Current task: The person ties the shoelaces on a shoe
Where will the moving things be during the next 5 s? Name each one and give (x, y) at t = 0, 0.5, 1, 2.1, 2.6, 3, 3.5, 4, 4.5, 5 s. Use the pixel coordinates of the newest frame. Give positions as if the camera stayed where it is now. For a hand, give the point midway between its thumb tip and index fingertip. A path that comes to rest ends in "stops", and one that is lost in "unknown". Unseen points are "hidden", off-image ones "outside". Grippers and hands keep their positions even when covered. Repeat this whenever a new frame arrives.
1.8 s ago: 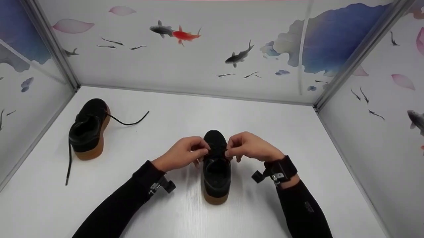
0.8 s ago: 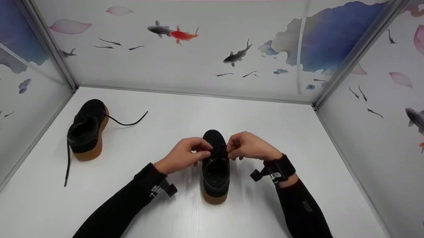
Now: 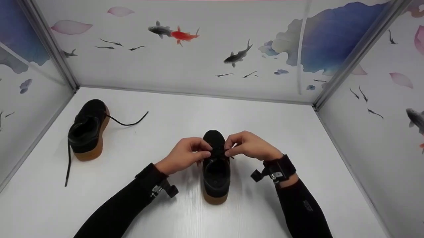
right hand: (229, 155) (230, 154) (231, 157) (230, 157) (233, 155) (232, 156) (235, 155) (237, 155) (240, 154) (242, 155)

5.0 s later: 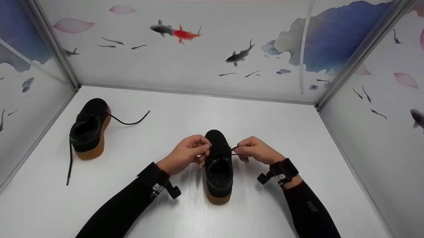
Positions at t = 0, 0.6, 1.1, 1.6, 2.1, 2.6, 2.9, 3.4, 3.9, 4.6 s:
right hand: (244, 155) (245, 154) (246, 154) (245, 155) (247, 155) (248, 156) (246, 159) (237, 166) (234, 168) (229, 163)

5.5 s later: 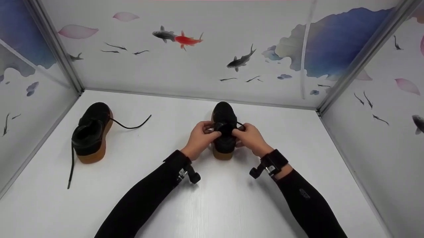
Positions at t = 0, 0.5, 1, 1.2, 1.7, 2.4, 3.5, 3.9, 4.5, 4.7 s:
black shoe with tan sole: (224, 130) (226, 122) stops
left hand: (219, 128) (220, 118) (222, 115) (221, 115) (212, 118) (178, 112) (122, 114) (91, 111) (80, 123) (82, 127)
right hand: (237, 133) (239, 123) (239, 118) (239, 118) (241, 115) (228, 104) (158, 128) (142, 131) (126, 135) (121, 135)

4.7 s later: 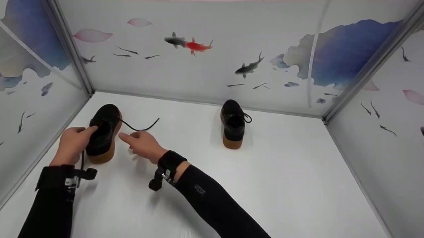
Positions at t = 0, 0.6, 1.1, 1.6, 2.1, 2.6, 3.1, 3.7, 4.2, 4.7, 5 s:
black shoe with tan sole: (103, 134) (103, 134) (107, 138) (111, 141) (120, 139) (167, 145) (198, 163) (206, 174) (206, 177) stops
left hand: (93, 127) (95, 134) (101, 140) (106, 145) (116, 145) (160, 153) (190, 173) (198, 184) (198, 188) (201, 182) (199, 181)
right hand: (130, 137) (131, 134) (125, 138) (121, 142) (130, 141) (175, 150) (209, 169) (219, 179) (219, 183) (223, 174) (222, 176)

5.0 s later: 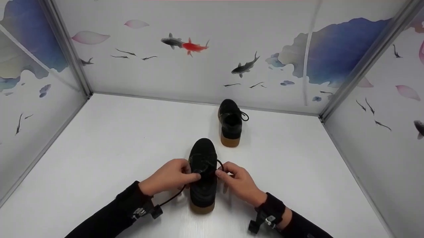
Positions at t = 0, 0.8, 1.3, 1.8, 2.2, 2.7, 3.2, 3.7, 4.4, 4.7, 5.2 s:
left hand: (197, 178) (194, 178) (197, 178) (171, 149) (176, 153) (199, 163) (211, 161) (204, 153) (195, 135) (193, 128) (196, 130)
right hand: (220, 173) (230, 164) (243, 153) (249, 149) (239, 158) (225, 160) (217, 158) (224, 154) (238, 136) (235, 130) (236, 128)

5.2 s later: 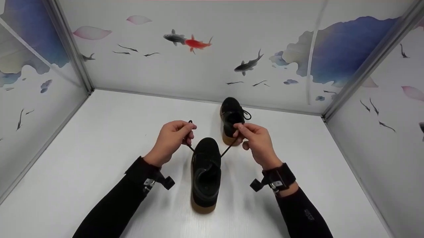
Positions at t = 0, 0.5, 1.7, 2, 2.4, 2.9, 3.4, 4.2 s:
left hand: (199, 129) (200, 129) (202, 131) (207, 126) (214, 121) (221, 126) (224, 129) (227, 131)
right hand: (238, 127) (239, 127) (240, 125) (239, 121) (234, 115) (228, 114) stops

